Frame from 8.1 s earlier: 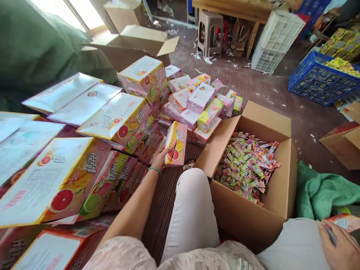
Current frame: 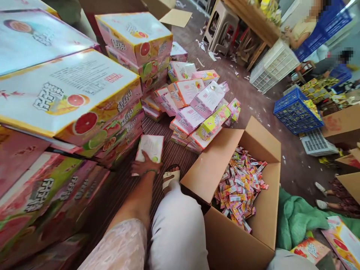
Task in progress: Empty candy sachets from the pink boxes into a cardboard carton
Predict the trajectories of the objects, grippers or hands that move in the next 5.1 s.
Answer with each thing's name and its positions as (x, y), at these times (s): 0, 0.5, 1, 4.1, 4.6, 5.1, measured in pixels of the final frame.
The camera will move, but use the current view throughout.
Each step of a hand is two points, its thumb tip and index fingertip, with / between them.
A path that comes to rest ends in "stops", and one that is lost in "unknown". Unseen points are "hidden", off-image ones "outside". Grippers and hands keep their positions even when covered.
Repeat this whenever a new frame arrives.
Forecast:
green and pink lime candy box: (150, 150) (165, 157) (278, 192) (252, 177) (258, 163) (269, 177)
left hand: (166, 160)/(143, 152) (163, 156)/(162, 154) (280, 203)/(265, 176) (247, 167)/(246, 165) (252, 154)/(255, 156) (277, 183)/(267, 159)

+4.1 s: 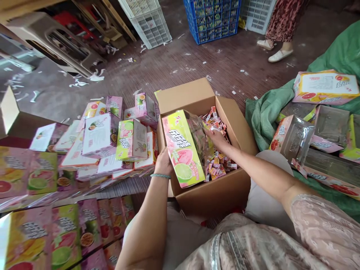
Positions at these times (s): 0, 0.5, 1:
green and pink lime candy box: (186, 148) (178, 133) (175, 145)
left hand: (175, 146)/(175, 144) (159, 137)/(167, 134) (163, 154)/(158, 135)

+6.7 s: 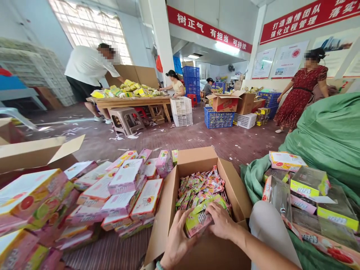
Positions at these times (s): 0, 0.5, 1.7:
green and pink lime candy box: (204, 214) (200, 218) (203, 234)
left hand: (196, 234)/(196, 209) (190, 242)/(191, 211) (194, 233)/(189, 240)
right hand: (209, 228)/(205, 217) (205, 229)/(201, 220) (205, 253)/(210, 241)

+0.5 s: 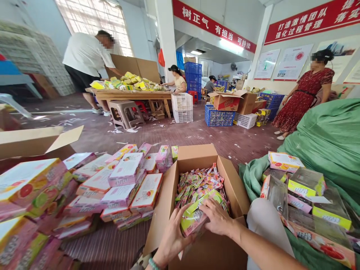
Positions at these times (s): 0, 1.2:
green and pink lime candy box: (200, 212) (203, 227)
left hand: (190, 235)/(192, 206) (194, 226)/(189, 233)
right hand: (204, 223)/(201, 214) (204, 245)/(210, 235)

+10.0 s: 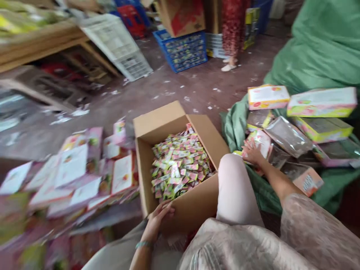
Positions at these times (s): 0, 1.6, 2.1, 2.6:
pink-purple passion fruit candy box: (76, 165) (73, 169) (138, 179) (169, 195)
left hand: (171, 204)/(171, 202) (82, 170)/(70, 174) (122, 196)/(129, 182) (163, 197)/(164, 187)

